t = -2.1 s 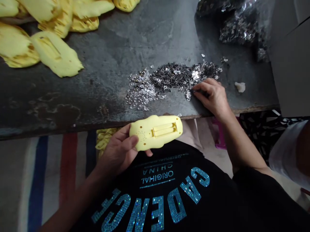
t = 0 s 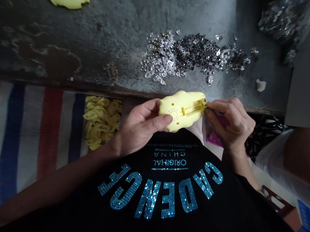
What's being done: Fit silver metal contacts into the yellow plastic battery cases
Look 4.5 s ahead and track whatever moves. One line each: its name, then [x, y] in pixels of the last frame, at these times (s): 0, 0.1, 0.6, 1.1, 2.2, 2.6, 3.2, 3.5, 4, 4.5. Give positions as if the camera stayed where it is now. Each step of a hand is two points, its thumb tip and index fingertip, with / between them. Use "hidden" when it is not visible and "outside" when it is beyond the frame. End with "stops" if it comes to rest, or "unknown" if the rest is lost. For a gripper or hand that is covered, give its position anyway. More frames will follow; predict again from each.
yellow plastic battery case: [182, 110] [182, 110] [183, 112] [187, 112] [205, 141] [180, 111] [177, 118] [160, 108] [168, 110] [173, 118]
small silver metal contact: [196, 98] [196, 98] [196, 98] [196, 98] [196, 98] [196, 98] [196, 98] [195, 98] [195, 102] [185, 118]
left hand: [177, 116]/[170, 113] [175, 117]/[171, 114] [174, 123]/[172, 116] [186, 133]/[183, 118] [192, 176]/[214, 126] [177, 104]/[172, 111] [161, 130]/[158, 124] [142, 113]/[139, 108] [157, 109]/[148, 109] [169, 121]/[158, 121]
right hand: [207, 110]/[204, 106] [206, 110]/[203, 108] [210, 110]/[203, 105] [206, 110]/[206, 96] [215, 127]/[222, 111] [199, 123]/[202, 107] [193, 122]/[194, 116] [201, 99]/[199, 99] [198, 103]/[197, 101] [184, 122]/[187, 117]

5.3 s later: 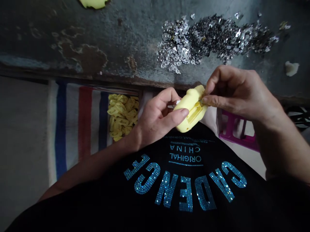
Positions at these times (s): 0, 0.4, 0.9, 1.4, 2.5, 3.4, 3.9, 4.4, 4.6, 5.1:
yellow plastic battery case: [191, 109] [189, 108] [189, 107] [192, 108] [202, 106] [203, 105] [177, 101] [175, 92] [168, 88] [172, 91]
left hand: [189, 110]/[178, 111] [188, 106]/[177, 108] [184, 102]/[177, 107] [188, 101]/[178, 107] [207, 128]/[195, 120] [195, 132]/[198, 104] [169, 117]/[164, 97] [166, 109]/[165, 90] [158, 105]/[159, 88] [157, 107]/[161, 81]
right hand: [198, 109]/[208, 95] [195, 106]/[208, 94] [207, 102]/[197, 101] [209, 104]/[201, 100] [202, 102]/[202, 82] [209, 105]/[215, 75] unknown

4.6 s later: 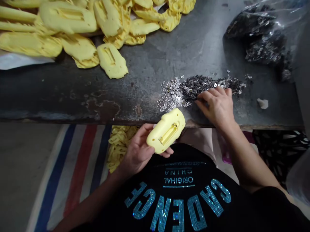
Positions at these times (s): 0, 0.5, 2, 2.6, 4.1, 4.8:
yellow plastic battery case: [166, 131] [169, 133] [175, 142] [177, 141] [192, 141] hidden
small silver metal contact: hidden [201, 109] [186, 133] [190, 132] hidden hidden
left hand: [157, 147]/[158, 130] [157, 148]/[161, 126] [171, 152]/[172, 134] [173, 152]/[173, 132] [188, 180]/[190, 146] [108, 153]/[106, 147]
right hand: [196, 98]/[197, 101] [207, 110]/[205, 111] [193, 139]/[183, 139] [201, 139]/[188, 138] [193, 135]/[196, 112] [103, 68]/[119, 53]

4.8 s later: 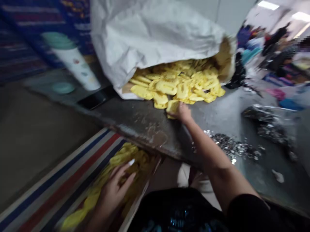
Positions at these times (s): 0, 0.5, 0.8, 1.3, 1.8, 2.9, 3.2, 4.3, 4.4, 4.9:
yellow plastic battery case: [173, 109] [182, 143] [210, 168] [204, 176] [209, 179] [208, 180] [213, 180] [218, 185] stops
small silver metal contact: hidden hidden hidden hidden hidden [247, 175] [247, 173] [233, 182] stops
left hand: [134, 174]/[130, 167] [186, 158]/[180, 151] [203, 176]/[195, 166] [202, 167]/[197, 166] [206, 172]/[203, 169] [204, 173]/[202, 168] [213, 176]/[208, 171] [215, 188]/[209, 187] [215, 187]/[209, 185] [214, 185]/[208, 183]
right hand: [164, 111]/[175, 105] [193, 141]/[193, 134] [223, 192]/[215, 176] [231, 163]/[230, 160] [248, 170]/[247, 171] [253, 181]/[248, 179] [249, 178]/[248, 177] [235, 188]/[232, 186] [236, 189]/[233, 186] [240, 190]/[235, 185]

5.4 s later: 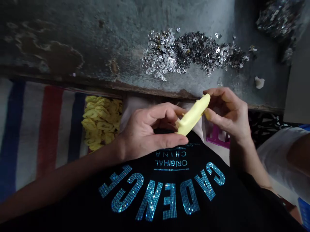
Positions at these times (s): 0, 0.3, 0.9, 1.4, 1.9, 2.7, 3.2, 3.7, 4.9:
yellow plastic battery case: [193, 115] [204, 133] [203, 114] [175, 114] [145, 98] [170, 108] [172, 113] [174, 113] [178, 112]
small silver metal contact: hidden hidden hidden hidden [183, 75] [189, 102] [186, 110] [186, 108] hidden
left hand: [184, 142]/[179, 130] [189, 172]/[214, 108] [193, 134]/[197, 93] [170, 118]/[170, 105] [129, 95]/[124, 105] [163, 106]/[153, 114] [167, 113]/[156, 119] [174, 117]/[159, 119] [181, 124]/[166, 125]
right hand: [202, 111]/[204, 98] [210, 120]/[217, 103] [208, 112]/[220, 99] [176, 114]/[182, 105] [186, 73]/[186, 75] [187, 105]/[192, 104] [186, 112]/[190, 110] [188, 110]/[190, 110] [184, 110]/[187, 90]

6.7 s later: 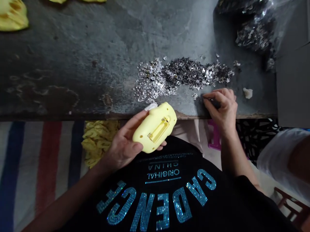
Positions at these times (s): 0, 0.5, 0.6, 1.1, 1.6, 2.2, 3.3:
left hand: [143, 144]/[148, 112] [145, 142]/[149, 113] [146, 144]/[150, 113] [146, 144]/[154, 113] [146, 146]/[151, 114] [138, 142]/[145, 113] [135, 144]/[145, 114]
right hand: [203, 99]/[201, 99] [203, 97]/[205, 99] [208, 96]/[208, 97] [194, 96]/[193, 95] [196, 98]/[193, 95] [184, 116]/[183, 113] [191, 87]/[182, 84]

